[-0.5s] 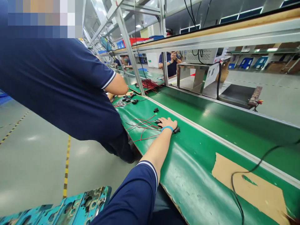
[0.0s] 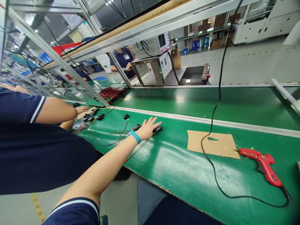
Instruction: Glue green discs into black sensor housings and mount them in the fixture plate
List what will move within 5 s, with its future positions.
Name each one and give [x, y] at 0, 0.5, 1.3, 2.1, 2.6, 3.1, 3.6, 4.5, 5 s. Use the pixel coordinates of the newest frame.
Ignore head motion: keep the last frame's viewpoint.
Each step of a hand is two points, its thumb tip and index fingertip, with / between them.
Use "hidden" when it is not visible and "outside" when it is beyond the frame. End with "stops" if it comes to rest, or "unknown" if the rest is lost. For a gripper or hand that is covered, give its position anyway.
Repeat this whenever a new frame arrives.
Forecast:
black sensor housing with green disc and wire: hidden [162, 127] [163, 157] [170, 185] [176, 183] [179, 179] [178, 182] [185, 174] [187, 137]
red hot glue gun: [262, 162] [262, 162] [262, 162] [262, 162] [262, 162] [262, 162] [262, 162] [262, 162] [258, 156]
left hand: [151, 131]/[160, 123] [159, 133]/[164, 132] [166, 156]/[166, 151] [171, 186]/[179, 185] [177, 183]/[181, 192] [181, 180]/[181, 188] [180, 178]/[187, 186] [190, 164]/[192, 177] [182, 132]/[188, 132]

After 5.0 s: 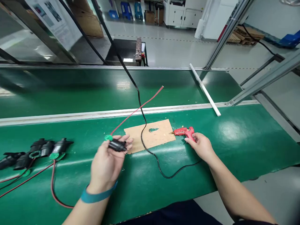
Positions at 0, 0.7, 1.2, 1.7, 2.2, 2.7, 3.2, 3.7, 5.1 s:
black sensor housing with green disc and wire: [117, 146] [129, 147] [128, 148] [93, 154] [9, 186] [116, 164] [119, 166] [120, 166] [122, 165]
red hot glue gun: [186, 133] [211, 125] [190, 121] [243, 131] [186, 142] [150, 148] [143, 155] [144, 154] [151, 155]
left hand: [108, 140]/[116, 139] [124, 138]/[131, 138] [122, 139]/[130, 139] [80, 147]/[97, 143] outside/[12, 175] [108, 153]/[123, 153] [115, 153]/[130, 158] [117, 154]/[131, 158] [118, 154]/[131, 151]
right hand: [185, 138]/[192, 141] [208, 126]/[205, 132] [188, 126]/[195, 126] [244, 134]/[227, 136] [182, 152]/[178, 148] [145, 158]/[145, 160] [139, 165]/[142, 168] [141, 164]/[138, 159] [147, 164]/[148, 163]

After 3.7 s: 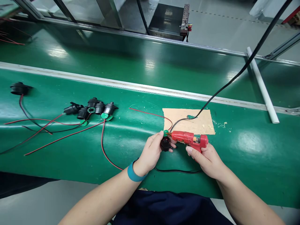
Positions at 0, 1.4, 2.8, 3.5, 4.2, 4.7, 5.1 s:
black sensor housing with green disc and wire: [165, 143] [165, 143] [138, 177] [137, 180] [154, 173] [155, 171] [145, 162]
red hot glue gun: [190, 140] [200, 144] [223, 138] stops
left hand: [165, 131]/[174, 139] [165, 131]/[172, 132] [137, 179]/[145, 160] [144, 177]/[146, 166] [152, 171]/[158, 167] [160, 170]/[161, 166] [148, 161]/[148, 155]
right hand: [188, 149]/[181, 142] [198, 151]/[193, 150] [146, 181]/[150, 180] [152, 186]/[149, 186] [152, 178]/[148, 170] [158, 176]/[151, 169] [157, 171]/[154, 167]

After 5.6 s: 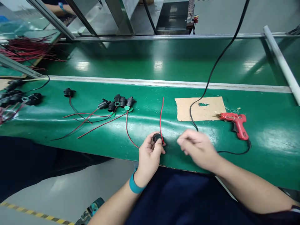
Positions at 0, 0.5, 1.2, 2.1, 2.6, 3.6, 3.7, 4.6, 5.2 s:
black sensor housing with green disc and wire: [158, 139] [159, 141] [158, 142] [154, 143] [150, 141] [149, 105] stops
black sensor housing with green disc and wire: hidden hidden hidden hidden hidden [129, 101] [128, 102] [138, 111] [151, 128]
left hand: [161, 139]/[160, 134] [160, 138]/[162, 137] [161, 146]/[158, 137] [161, 150]/[148, 137] [159, 146]/[146, 135] [128, 103]/[134, 95] [128, 104]/[135, 97] [144, 114]/[143, 108] [153, 125]/[147, 122]
right hand: [183, 138]/[184, 145] [178, 146]/[173, 147] [183, 138]/[187, 147] [162, 147]/[162, 150] [197, 128]/[194, 133] [175, 140]/[174, 137] [175, 142]/[172, 140] [161, 102]/[159, 104] [150, 142]/[159, 130]

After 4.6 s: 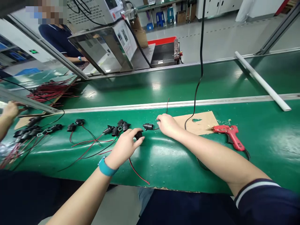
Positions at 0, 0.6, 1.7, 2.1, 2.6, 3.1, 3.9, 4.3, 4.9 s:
black sensor housing with green disc and wire: [138, 134] [149, 150] [159, 177] [160, 174] [160, 174] [149, 153] [178, 134] [176, 135] [175, 138]
red hot glue gun: [229, 133] [229, 133] [229, 133] [229, 133] [229, 133] [227, 131] [250, 129] [250, 124] [238, 123]
left hand: [143, 136]/[142, 130] [150, 148]/[146, 144] [161, 167]/[168, 176] [159, 163]/[166, 175] [160, 161]/[165, 176] [146, 143]/[153, 148] [171, 126]/[179, 129] [171, 127]/[179, 130] [171, 128]/[179, 133]
right hand: [158, 123]/[156, 124] [149, 164]/[156, 151] [163, 163]/[166, 171] [162, 165]/[161, 161] [161, 166]/[158, 160] [227, 135]/[236, 137] [248, 129]/[245, 136] [248, 130]/[243, 131] [237, 131]/[230, 133]

